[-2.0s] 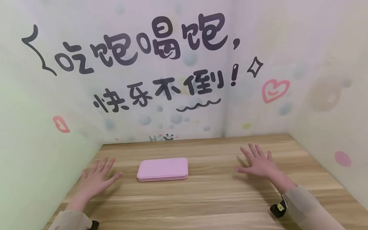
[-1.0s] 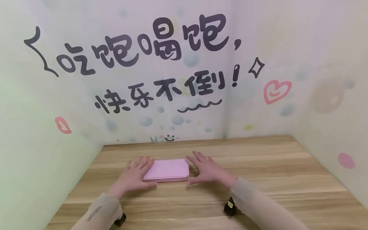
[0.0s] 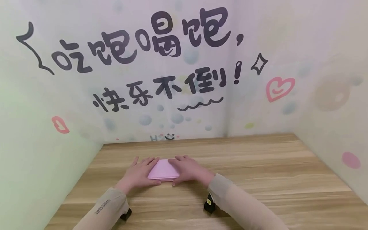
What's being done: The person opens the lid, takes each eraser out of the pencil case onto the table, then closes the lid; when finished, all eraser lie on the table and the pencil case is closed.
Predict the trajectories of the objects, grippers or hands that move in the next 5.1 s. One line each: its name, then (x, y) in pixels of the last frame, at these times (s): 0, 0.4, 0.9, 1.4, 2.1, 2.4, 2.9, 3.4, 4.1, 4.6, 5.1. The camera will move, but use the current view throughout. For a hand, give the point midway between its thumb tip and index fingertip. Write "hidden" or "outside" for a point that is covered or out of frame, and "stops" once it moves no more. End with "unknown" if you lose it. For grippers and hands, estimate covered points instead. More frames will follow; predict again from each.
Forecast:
pink pencil case: (164, 170) (164, 170) (164, 169) (164, 169) (164, 166) (164, 164) (165, 163) stops
left hand: (160, 169) (160, 170) (161, 169) (151, 167) (142, 156) (141, 157) (144, 161) (146, 165) (147, 168) (147, 168) unknown
right hand: (170, 171) (169, 171) (169, 170) (177, 166) (181, 154) (185, 149) (187, 151) (187, 153) (187, 154) (187, 154) (183, 156)

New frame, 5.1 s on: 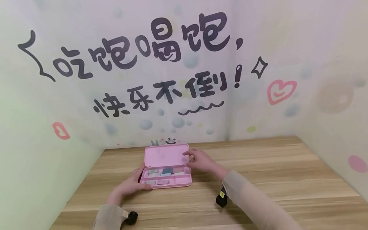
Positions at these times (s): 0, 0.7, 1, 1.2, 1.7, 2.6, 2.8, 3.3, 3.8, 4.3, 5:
pink eraser: (179, 170) (179, 170) (179, 170) (179, 170) (179, 171) (180, 170) (180, 170) (180, 170) (180, 168) (187, 162) (202, 162)
right hand: (184, 160) (182, 169) (180, 169) (179, 169) (179, 170) (179, 170) (179, 170) (179, 170) (180, 168) (186, 162) (201, 162)

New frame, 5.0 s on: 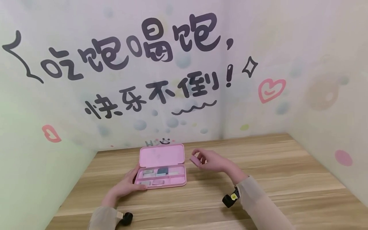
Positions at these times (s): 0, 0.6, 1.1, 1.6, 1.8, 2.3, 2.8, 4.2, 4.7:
pink eraser: (195, 161) (202, 155) (202, 155) (201, 159) (200, 161) (200, 162) (199, 163) (199, 164) hidden
right hand: (195, 161) (201, 155) (200, 156) (200, 159) (200, 160) (199, 163) (198, 164) (198, 163) (191, 159)

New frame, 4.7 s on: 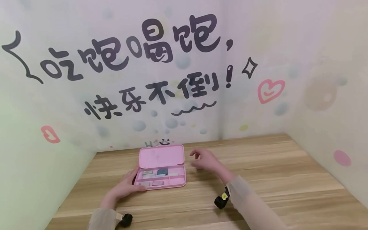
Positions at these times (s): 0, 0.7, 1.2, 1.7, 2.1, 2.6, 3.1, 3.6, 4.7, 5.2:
white eraser: (173, 174) (173, 174) (173, 174) (173, 174) (174, 174) (174, 173) (174, 171) (177, 165) (193, 165) (198, 164)
right hand: (191, 159) (178, 166) (175, 171) (173, 172) (172, 174) (173, 174) (173, 171) (177, 164) (193, 165) (198, 165)

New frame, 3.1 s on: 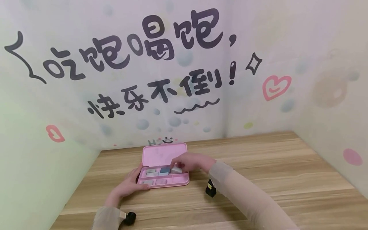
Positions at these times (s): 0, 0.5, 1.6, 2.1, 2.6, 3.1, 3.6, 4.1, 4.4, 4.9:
white eraser: (177, 170) (180, 163) (196, 164) (201, 163) (207, 161) (210, 160) stops
right hand: (176, 170) (180, 163) (196, 164) (201, 164) (208, 162) (210, 161) stops

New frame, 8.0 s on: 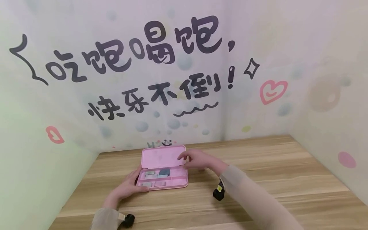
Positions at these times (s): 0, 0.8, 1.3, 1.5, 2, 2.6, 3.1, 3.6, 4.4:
dark blue eraser: (164, 172) (164, 172) (164, 172) (164, 172) (164, 172) (164, 172) (164, 172) (164, 171) (169, 164)
right hand: (180, 163) (167, 168) (166, 170) (165, 171) (163, 173) (163, 173) (162, 174) (162, 173) (169, 164)

